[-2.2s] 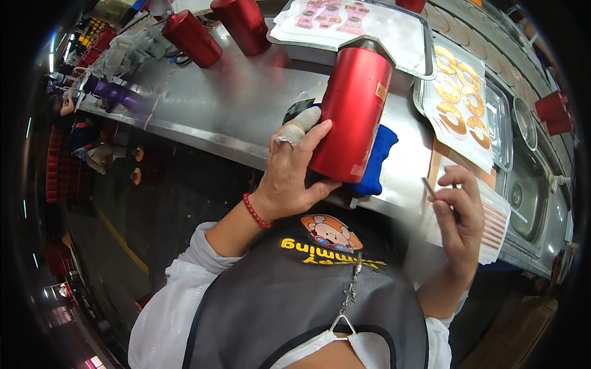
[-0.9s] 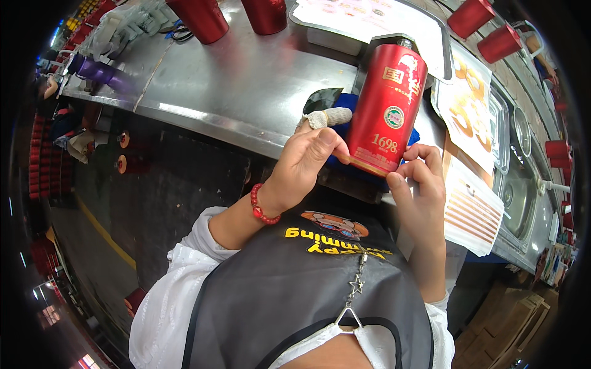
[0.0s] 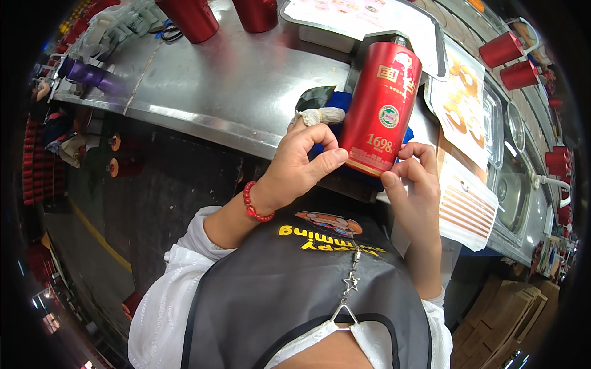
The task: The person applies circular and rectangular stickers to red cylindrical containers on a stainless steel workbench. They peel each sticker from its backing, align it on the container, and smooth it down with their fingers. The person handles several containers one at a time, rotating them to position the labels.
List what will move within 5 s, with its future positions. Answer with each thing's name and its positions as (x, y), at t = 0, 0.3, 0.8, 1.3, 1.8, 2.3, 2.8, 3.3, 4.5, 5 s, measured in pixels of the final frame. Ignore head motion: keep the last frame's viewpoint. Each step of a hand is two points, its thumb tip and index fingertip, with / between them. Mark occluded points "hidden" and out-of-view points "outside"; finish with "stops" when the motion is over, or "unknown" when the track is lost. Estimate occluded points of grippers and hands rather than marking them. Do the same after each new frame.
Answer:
thin gold strip sticker: (364, 167) (363, 168) (361, 168) (362, 169) (363, 169) (364, 168) (364, 168) (365, 167) (376, 167) (374, 170)
left hand: (346, 157)/(332, 155) (343, 157)/(329, 156) (341, 157)/(329, 156) (345, 158)/(330, 157) (345, 158)/(331, 157) (346, 158)/(332, 157) (345, 157)/(332, 156) (342, 156)/(334, 153) (354, 168)/(349, 117) (353, 161)/(348, 110)
right hand: (381, 175)/(393, 176) (381, 175)/(394, 177) (381, 173)/(394, 177) (381, 174)/(394, 179) (381, 176)/(395, 181) (382, 175)/(394, 179) (381, 175)/(394, 177) (385, 175)/(399, 180) (395, 174)/(403, 179) (391, 175)/(402, 177)

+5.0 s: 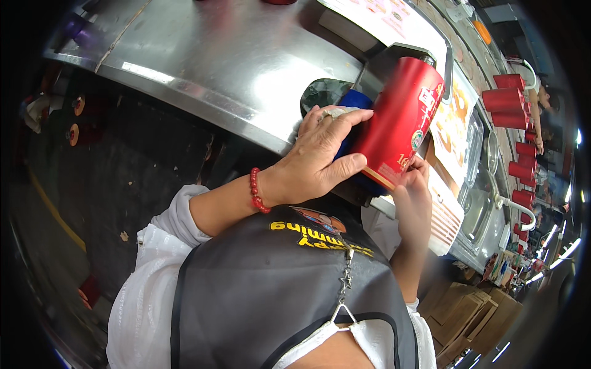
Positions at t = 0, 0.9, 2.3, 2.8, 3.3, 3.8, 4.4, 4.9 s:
left hand: (369, 170)/(367, 114) (353, 155)/(361, 113) (350, 192)/(360, 201) (350, 175)/(378, 179) (349, 185)/(376, 196) (350, 184)/(368, 192) (346, 181)/(358, 192) (342, 178)/(353, 192)

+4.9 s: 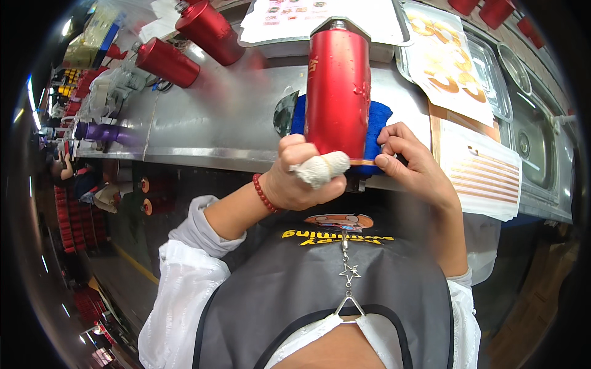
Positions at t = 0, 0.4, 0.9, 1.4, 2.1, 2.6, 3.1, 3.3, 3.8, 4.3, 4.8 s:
thin gold strip sticker: (360, 162) (358, 161) (363, 161) (367, 161) (338, 159) (347, 162) (355, 162) (357, 162) (349, 161) (355, 162) (357, 161)
left hand: (327, 173)/(336, 182) (325, 174)/(334, 180) (332, 173)/(341, 178) (342, 179)/(352, 182) (333, 166)/(304, 106) (332, 153)/(303, 95) (350, 160)/(300, 90) (350, 159)/(301, 90) (335, 151)/(303, 87) (348, 156)/(302, 86) (353, 158)/(306, 83)
right hand: (376, 161)/(388, 162) (375, 159)/(389, 161) (374, 160)/(387, 161) (374, 160)/(386, 160) (371, 161)/(384, 159) (359, 168)/(371, 151) stops

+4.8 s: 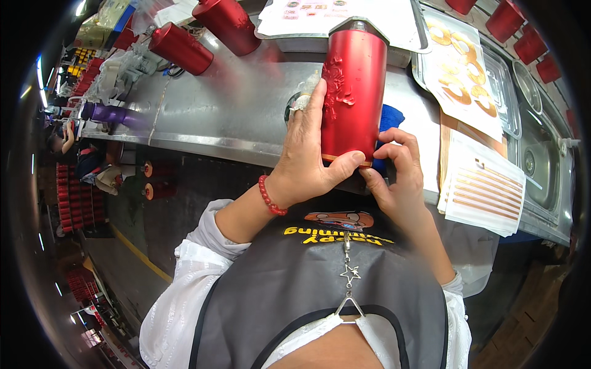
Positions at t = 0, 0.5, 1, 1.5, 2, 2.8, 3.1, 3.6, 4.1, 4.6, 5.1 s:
red bottle with gold lettering: (354, 95) (352, 94) (355, 94) (351, 95) (359, 91) (355, 94) (355, 97) (350, 108) (161, 206) (161, 171) hidden
thin gold strip sticker: (365, 163) (366, 164) (342, 158) (338, 157) (356, 162) (348, 163) (346, 159) (354, 181) hidden hidden hidden
dark green squeegee card: hidden hidden (373, 167) (375, 172) (379, 174) (380, 177) (402, 168) hidden hidden hidden hidden
left hand: (361, 160)/(321, 81) (338, 176)/(356, 174) (350, 161)/(337, 107) (338, 161)/(322, 110) (357, 164)/(356, 110) (352, 167)/(340, 111) (303, 88)/(314, 68) (328, 27)/(333, 39) (141, 196)/(145, 195) (160, 167)/(158, 172) (160, 166)/(151, 164)
right hand: (365, 169)/(379, 154) (368, 170)/(376, 153) (373, 151)/(376, 140) (377, 159)/(380, 148) (381, 162)/(384, 149) (381, 166)/(383, 154) (399, 165)/(402, 135) (367, 176)/(366, 134) (272, 150)/(253, 132) (299, 109)/(299, 95) (272, 58)/(260, 44)

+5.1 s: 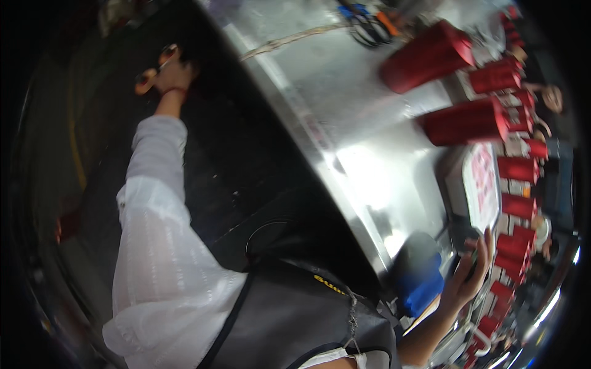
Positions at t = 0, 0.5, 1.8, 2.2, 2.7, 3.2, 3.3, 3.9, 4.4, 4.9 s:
red embossed bottle: (464, 123) (470, 122) (424, 213) (417, 203) (441, 215) (439, 227) (442, 238) (442, 235) (439, 229) (440, 223)
gold ring sticker: hidden hidden (482, 251) (484, 253) (472, 262) (500, 274) (505, 280) (517, 338) (494, 296) (495, 285)
left hand: (187, 62)/(179, 47) (200, 53)/(190, 42) (468, 256)/(476, 206) (467, 245)/(471, 191) (474, 247)/(485, 211) (463, 256)/(478, 223) (461, 275)/(488, 242) (444, 282)/(483, 243) (458, 258)/(464, 226) (456, 260)/(471, 207)
right hand: (472, 253)/(480, 235) (505, 113)/(509, 111) (479, 245)/(485, 248) (483, 247)/(485, 249) (474, 262)/(475, 264) (503, 263)/(499, 264) (507, 262)/(502, 262) (520, 277)/(514, 269) (482, 256)/(473, 258) (486, 243)/(478, 233)

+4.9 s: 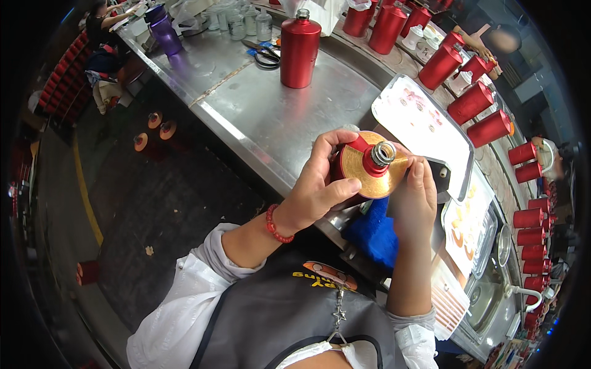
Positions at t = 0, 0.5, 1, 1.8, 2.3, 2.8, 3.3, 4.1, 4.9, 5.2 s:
red embossed bottle: (364, 173) (363, 171) (362, 168) (361, 166) (362, 164) (368, 159) (368, 160) (369, 157) stops
gold ring sticker: (373, 166) (373, 165) (371, 161) (370, 160) (373, 159) (378, 154) (375, 152) (375, 151) (377, 146) (377, 145)
left hand: (357, 182)/(356, 135) (356, 174)/(356, 132) (349, 165)/(356, 131) (351, 161)/(357, 130) (351, 146)/(358, 130) (364, 186)/(360, 144) (376, 210)/(385, 185) (362, 167)/(350, 129) (359, 157)/(349, 121) (366, 160)/(357, 133)
right hand: (411, 164)/(400, 160) (396, 168)/(393, 151) (389, 168)/(390, 149) (383, 168)/(389, 149) (383, 169)/(390, 151) (379, 167)/(392, 139) (390, 166)/(393, 155) (390, 157)/(393, 155) (388, 159)/(394, 143) (392, 152)/(395, 145)

